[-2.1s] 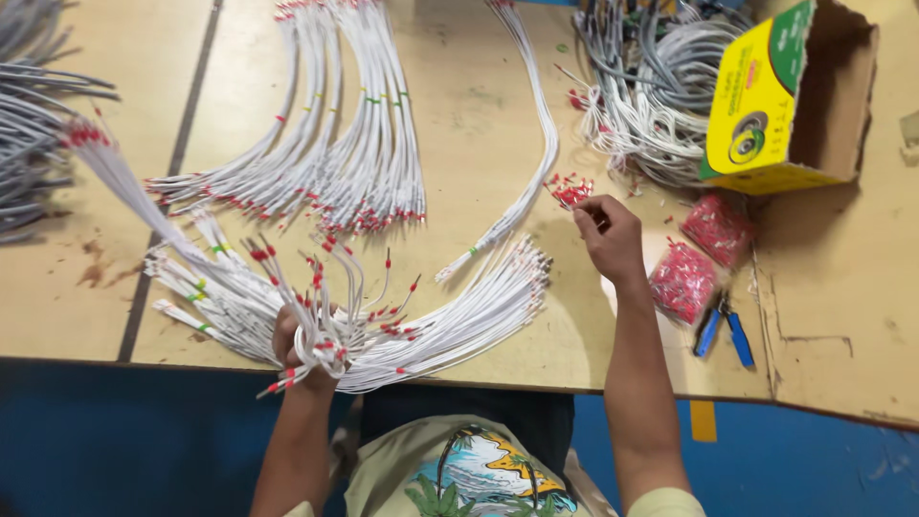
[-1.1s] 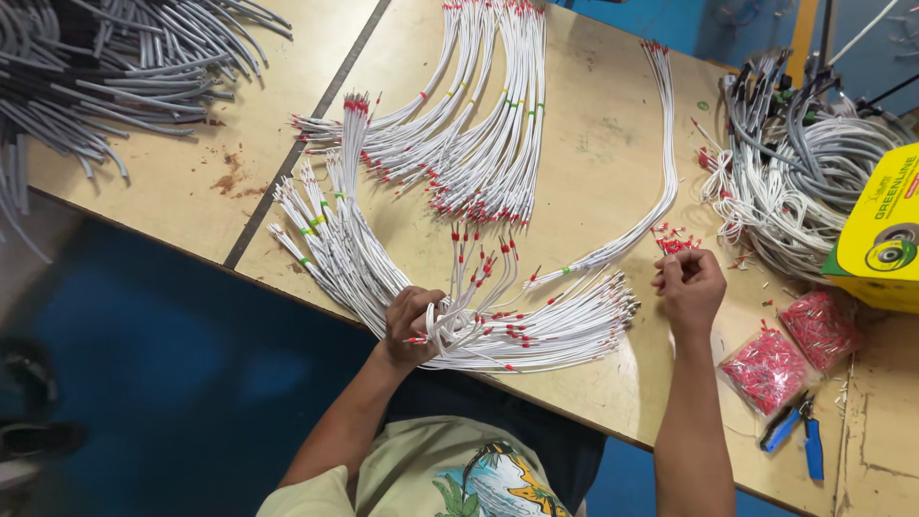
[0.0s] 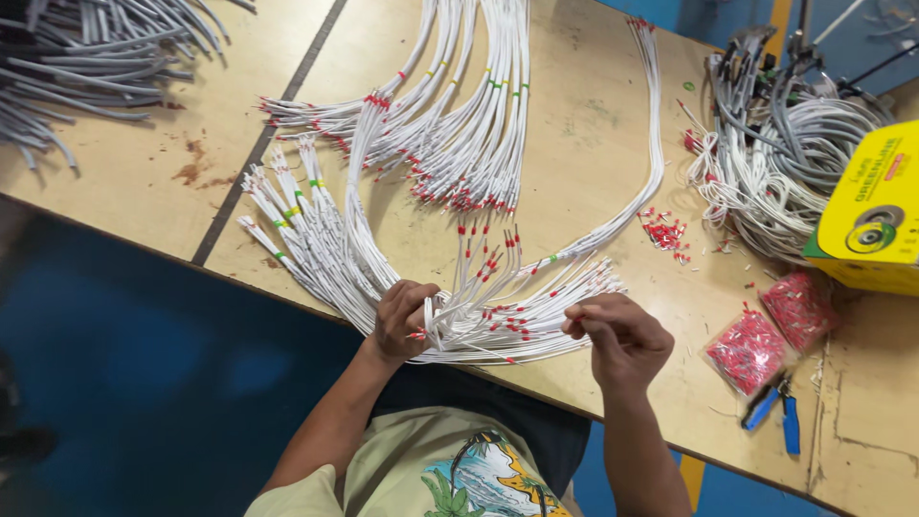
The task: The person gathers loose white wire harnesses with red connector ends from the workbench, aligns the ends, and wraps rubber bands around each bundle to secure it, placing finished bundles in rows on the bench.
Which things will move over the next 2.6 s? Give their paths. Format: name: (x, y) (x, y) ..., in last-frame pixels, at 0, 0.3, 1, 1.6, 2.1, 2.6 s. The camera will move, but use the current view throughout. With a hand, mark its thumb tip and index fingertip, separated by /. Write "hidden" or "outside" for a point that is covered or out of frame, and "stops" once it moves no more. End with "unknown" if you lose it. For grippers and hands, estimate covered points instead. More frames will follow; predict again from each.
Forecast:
right hand: (591, 317)/(590, 308) (576, 329)/(576, 320) (576, 331)/(576, 319) (556, 332)/(565, 324) (568, 343)/(570, 318) (559, 346)/(569, 315)

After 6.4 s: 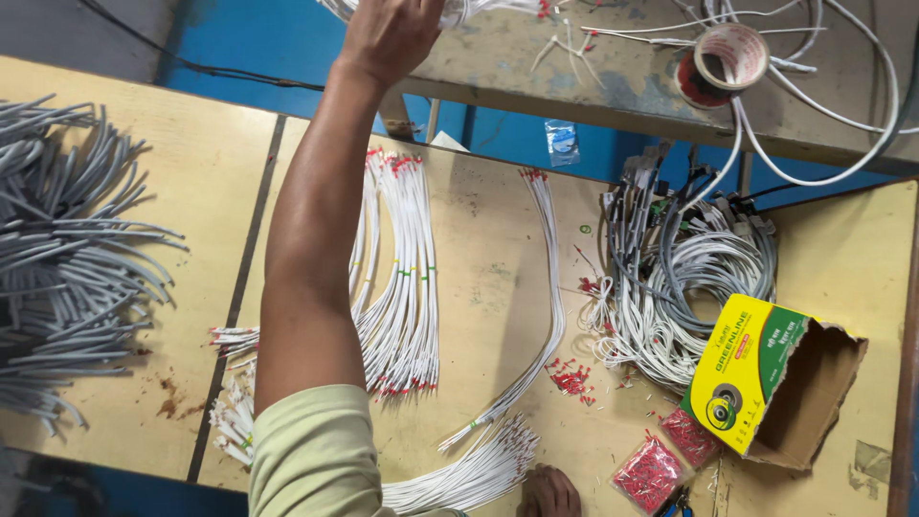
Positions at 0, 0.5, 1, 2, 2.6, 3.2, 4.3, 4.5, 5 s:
white wire bundle with red ferrules on both ends: hidden hidden (108, 331) (217, 298) (225, 277) (224, 287) (238, 275) stops
right hand: (529, 486)/(531, 458) (542, 471)/(545, 446) (559, 463)/(561, 440) (548, 474)/(548, 454) (547, 478)/(548, 458) (541, 480)/(543, 461) (540, 453)/(544, 439) (535, 411)/(541, 400) (555, 374)/(557, 364)

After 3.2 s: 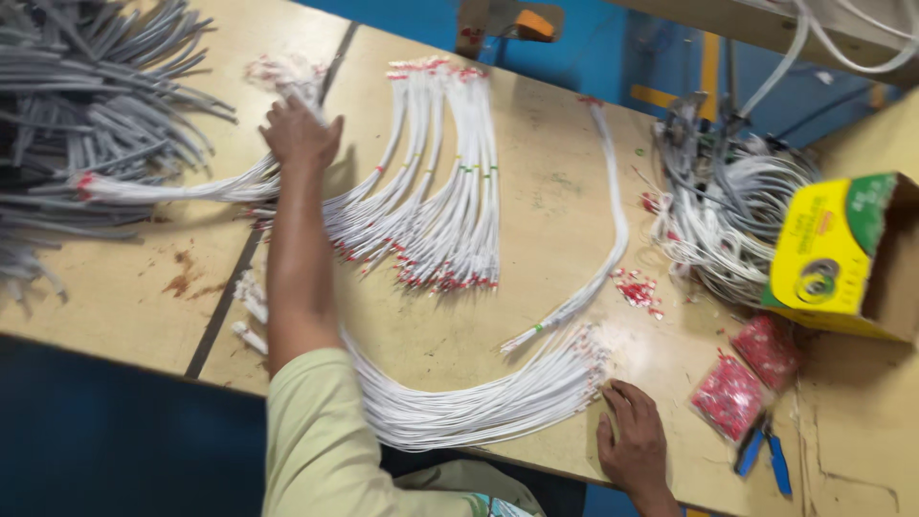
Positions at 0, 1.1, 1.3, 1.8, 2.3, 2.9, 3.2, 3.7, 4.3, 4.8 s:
white wire bundle with red ferrules on both ends: (261, 178) (279, 167) stops
large bunch of banded white wires with bare ends: (424, 418) (424, 418) (424, 418) (424, 418) (424, 418) (424, 418) (424, 418) (442, 420) (427, 416) (431, 416)
left hand: (351, 111)/(282, 82) (512, 332)/(510, 315) (524, 332)/(520, 310) (526, 324)/(527, 313) (547, 322)/(531, 323) (281, 367)/(276, 357) (291, 376)/(287, 361) (311, 393)/(297, 374) (303, 323)/(321, 301) (300, 312)/(301, 306)
right hand: (603, 416)/(607, 388) (605, 376)/(610, 357) (598, 329)/(606, 313) (613, 298)/(614, 287) (619, 298)/(615, 291) (618, 305)/(615, 297) (610, 311)/(606, 302) (605, 313)/(600, 305) (605, 309)/(601, 302) (598, 307)/(595, 300)

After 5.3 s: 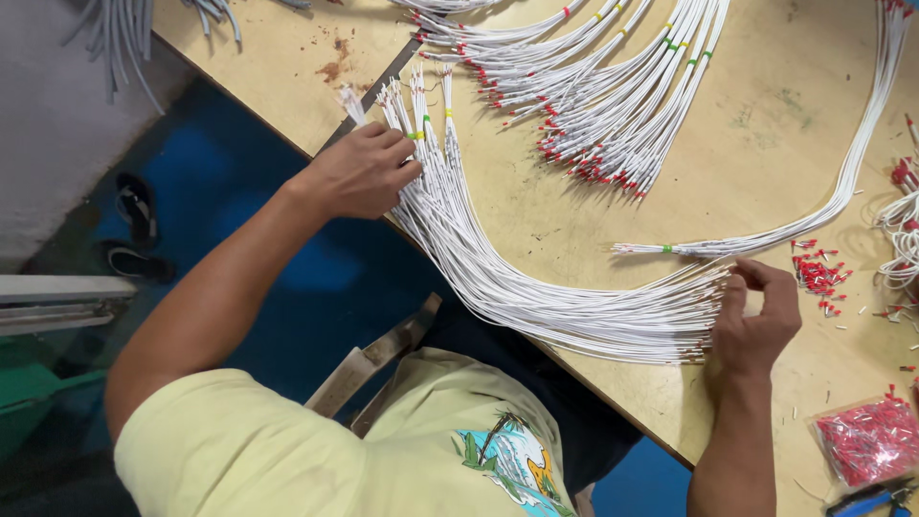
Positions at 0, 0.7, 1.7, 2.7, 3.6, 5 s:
large bunch of banded white wires with bare ends: (510, 299) (494, 283) (476, 271) (489, 288) (514, 301) (542, 306)
left hand: (393, 186)/(402, 169) (403, 183)/(418, 154) (396, 213)/(412, 199) (670, 293)/(655, 309) (684, 281)/(661, 295) (674, 279)/(660, 288)
right hand: (733, 277)/(736, 268) (524, 288)/(526, 269) (586, 336)/(622, 340) (781, 301)/(728, 264) (715, 294)/(726, 266) (681, 273)/(682, 281)

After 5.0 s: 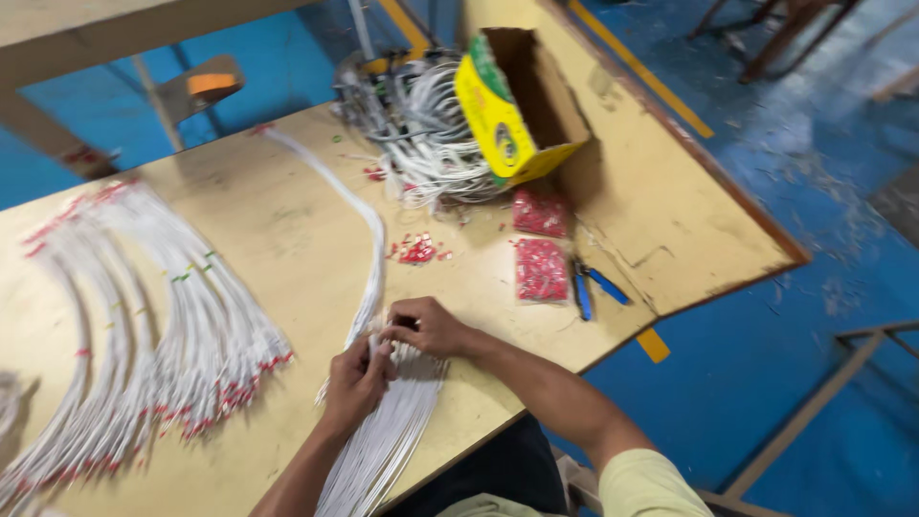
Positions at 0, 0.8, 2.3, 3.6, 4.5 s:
large bunch of banded white wires with bare ends: (362, 471) outside (339, 500) stops
right hand: (385, 335)/(395, 334) (390, 336)/(399, 335) (387, 336)/(370, 314) (387, 327)/(377, 310) (386, 329)/(397, 330)

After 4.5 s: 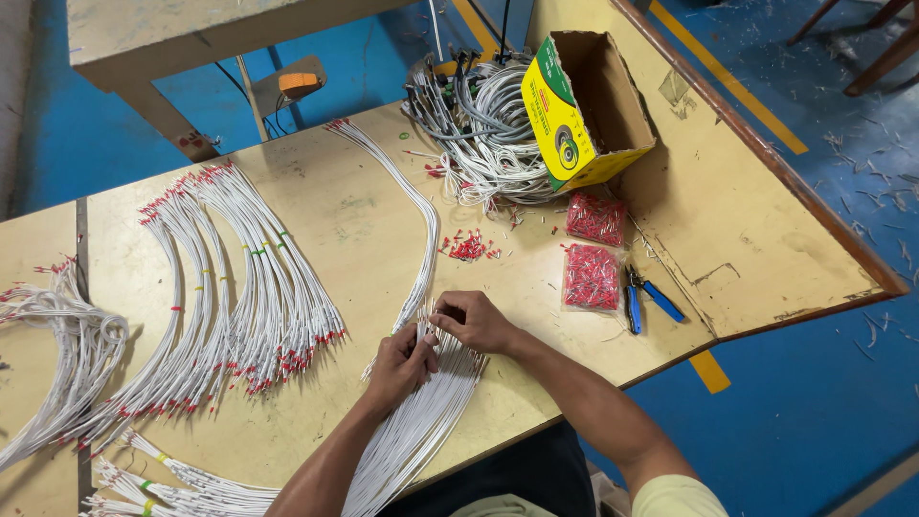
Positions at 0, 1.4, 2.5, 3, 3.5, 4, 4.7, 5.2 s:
large bunch of banded white wires with bare ends: (370, 477) (379, 472) (387, 460) (355, 495) (358, 501) stops
left hand: (431, 335)/(434, 348) (423, 335)/(431, 344) (409, 345)/(413, 358) (431, 340)/(435, 352) (443, 335)/(440, 356) (445, 337)/(438, 359) (442, 336)/(446, 351) (445, 340)/(445, 354)
right hand: (432, 319)/(442, 322) (429, 328)/(436, 327) (419, 331)/(423, 331) (468, 291)/(465, 294) (450, 319)/(452, 322) (456, 318)/(459, 321) (468, 297)/(463, 302) (453, 323)/(456, 323)

